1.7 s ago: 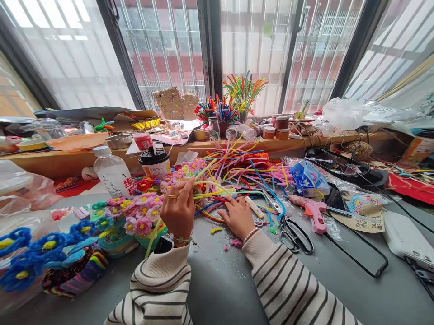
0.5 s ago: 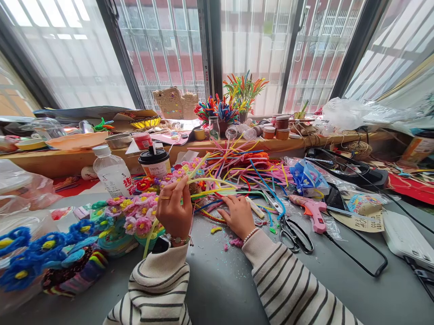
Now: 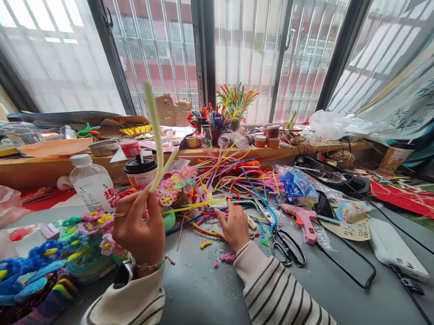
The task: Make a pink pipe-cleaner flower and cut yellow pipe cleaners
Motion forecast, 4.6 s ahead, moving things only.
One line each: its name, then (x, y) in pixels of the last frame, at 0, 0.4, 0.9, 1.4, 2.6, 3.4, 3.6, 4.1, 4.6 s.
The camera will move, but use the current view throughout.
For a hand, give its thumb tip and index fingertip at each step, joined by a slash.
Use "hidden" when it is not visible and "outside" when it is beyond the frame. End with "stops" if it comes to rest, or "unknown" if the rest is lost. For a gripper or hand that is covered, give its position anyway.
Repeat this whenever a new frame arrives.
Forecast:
yellow pipe cleaners: (156, 179) (156, 236) (242, 202) (241, 203) (242, 198) (244, 199) (251, 198) (248, 198) (230, 203)
left hand: (157, 197)/(157, 183) (205, 205)/(208, 195) (213, 215)/(218, 209) (216, 215)/(217, 223) (215, 214)/(214, 225) (207, 209)/(209, 216) (205, 206)/(208, 207) (210, 211)/(210, 200) (216, 216)/(215, 211)
right hand: (218, 210)/(227, 200) (221, 208)/(221, 201) (249, 193)/(243, 198) (244, 196)/(243, 201) (246, 195)/(244, 198) (268, 189)/(261, 193) (268, 189)/(262, 193) (259, 192)/(253, 195) (250, 193)/(244, 197)

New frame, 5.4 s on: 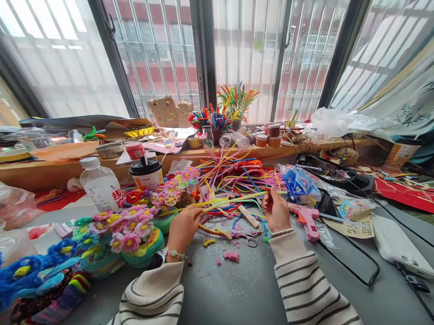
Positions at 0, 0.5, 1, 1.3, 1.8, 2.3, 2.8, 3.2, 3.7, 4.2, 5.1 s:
yellow pipe cleaners: (237, 199) (249, 198) (252, 197) (252, 196) (251, 198) (249, 198) (227, 186) (219, 167) (242, 194) (243, 194) (246, 198)
left hand: (204, 210)/(205, 211) (214, 215)/(214, 224) (206, 207)/(204, 200) (207, 212)/(207, 197) (212, 209)/(214, 207) (209, 212)/(211, 212) (195, 202)/(197, 202) (191, 199)/(191, 199) (208, 207)/(211, 206) (198, 202)/(201, 202) (218, 216)/(219, 219)
right hand: (273, 185)/(266, 188) (258, 190)/(256, 190) (257, 190)/(254, 196) (258, 190)/(255, 195) (248, 194)/(244, 198) (274, 186)/(267, 190) (271, 186)/(267, 195) (287, 186)/(279, 192) (250, 194)/(246, 198) (252, 193)/(249, 195) (260, 190)/(256, 191)

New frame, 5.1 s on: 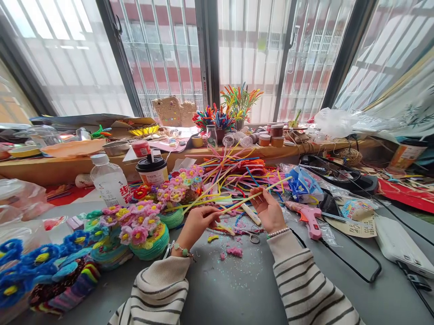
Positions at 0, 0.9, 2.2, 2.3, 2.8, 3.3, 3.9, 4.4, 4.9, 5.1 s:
yellow pipe cleaners: (250, 198) (225, 210) (220, 206) (214, 203) (209, 201) (215, 206) (219, 210) (221, 208) (226, 212) (228, 209)
left hand: (222, 214)/(223, 218) (214, 206)/(214, 200) (220, 206)/(219, 197) (223, 208)/(225, 203) (214, 202)/(219, 211) (209, 200)/(215, 202) (207, 199)/(213, 201) (214, 207)/(215, 204) (213, 216)/(218, 216) (213, 215)/(216, 215)
right hand: (264, 189)/(259, 190) (236, 209)/(234, 212) (230, 210)/(234, 227) (226, 212)/(231, 229) (220, 217)/(226, 235) (245, 202)/(238, 200) (229, 212)/(232, 219) (238, 209)/(238, 209) (245, 206)/(245, 207) (249, 203)/(246, 204)

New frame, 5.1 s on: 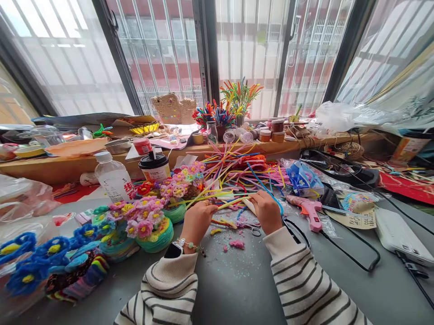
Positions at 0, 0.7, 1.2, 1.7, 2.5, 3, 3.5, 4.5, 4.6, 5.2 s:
yellow pipe cleaners: (229, 203) (213, 194) (212, 194) (212, 195) (212, 196) (229, 182) (215, 185) (212, 183) (212, 183) (211, 178)
large black-handled scissors: (290, 227) (290, 227) (290, 227) (290, 227) (290, 227) (290, 227) (290, 227) (292, 226) (287, 217) (257, 205)
left hand: (215, 210)/(218, 210) (213, 206)/(216, 208) (213, 206)/(216, 207) (213, 205)/(216, 207) (213, 206)/(217, 203) (216, 190)/(219, 188) (209, 194)/(211, 190) (209, 195)/(212, 191) (208, 195)/(212, 189) (202, 191)/(203, 185)
right hand: (251, 198)/(248, 199) (267, 208)/(267, 210) (289, 239)/(294, 236) (175, 277)/(182, 246) outside unknown

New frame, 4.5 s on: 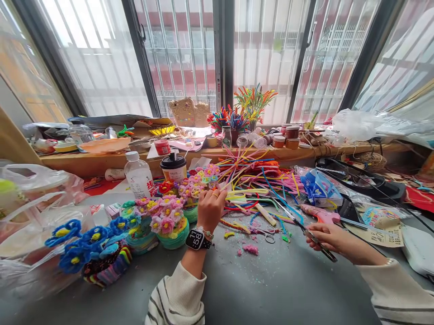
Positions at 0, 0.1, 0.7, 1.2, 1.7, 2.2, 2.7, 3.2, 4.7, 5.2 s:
yellow pipe cleaners: (227, 185) (227, 185) (228, 180) (234, 183) (248, 187) (248, 190) (253, 197) (254, 195) (250, 200) (253, 202)
large black-handled scissors: (309, 234) (304, 225) (275, 210) (273, 215) (286, 206) (282, 209) (284, 204) (288, 205) (282, 211) (283, 209)
left hand: (225, 196)/(227, 192) (224, 196)/(227, 191) (218, 192)/(219, 186) (223, 194)/(225, 188) (229, 198)/(233, 191) (231, 200)/(235, 196) (238, 204)/(238, 204) (241, 207)/(237, 210) (240, 211)/(238, 213) (240, 211)/(242, 213)
right hand: (305, 233)/(307, 238) (312, 234)/(308, 233) (299, 228)/(276, 234) (300, 234)/(274, 238) (321, 228)/(286, 230) (301, 231)/(286, 234) (316, 225)/(282, 224) (314, 227)/(293, 232) (302, 235)/(286, 238) (312, 233)/(284, 234)

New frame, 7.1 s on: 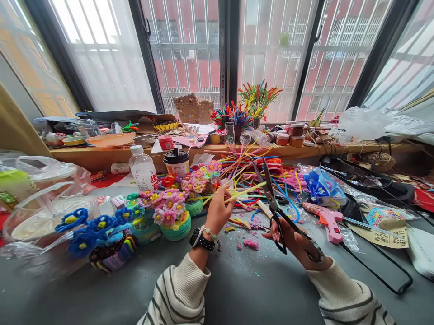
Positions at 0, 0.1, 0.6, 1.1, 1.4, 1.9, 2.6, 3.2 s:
yellow pipe cleaners: (243, 192) (237, 190) (233, 196) (229, 194) (226, 195) (239, 189) (254, 197) (262, 205)
large black-handled scissors: (276, 209) (274, 211) (269, 211) (264, 214) (261, 216) (275, 205) (283, 203) (279, 204)
left hand: (234, 197)/(230, 184) (232, 193)/(224, 180) (240, 193)/(245, 186) (246, 198)/(247, 194) (245, 197)/(246, 196) (248, 200)/(248, 201) (232, 205)/(230, 209) (253, 207)/(253, 204)
right hand: (296, 235)/(275, 230) (297, 236)/(274, 232) (292, 235)/(271, 232) (286, 238)/(266, 237) (286, 243)/(264, 241) (300, 231)/(277, 228) (308, 231)/(283, 226) (304, 232)/(281, 228)

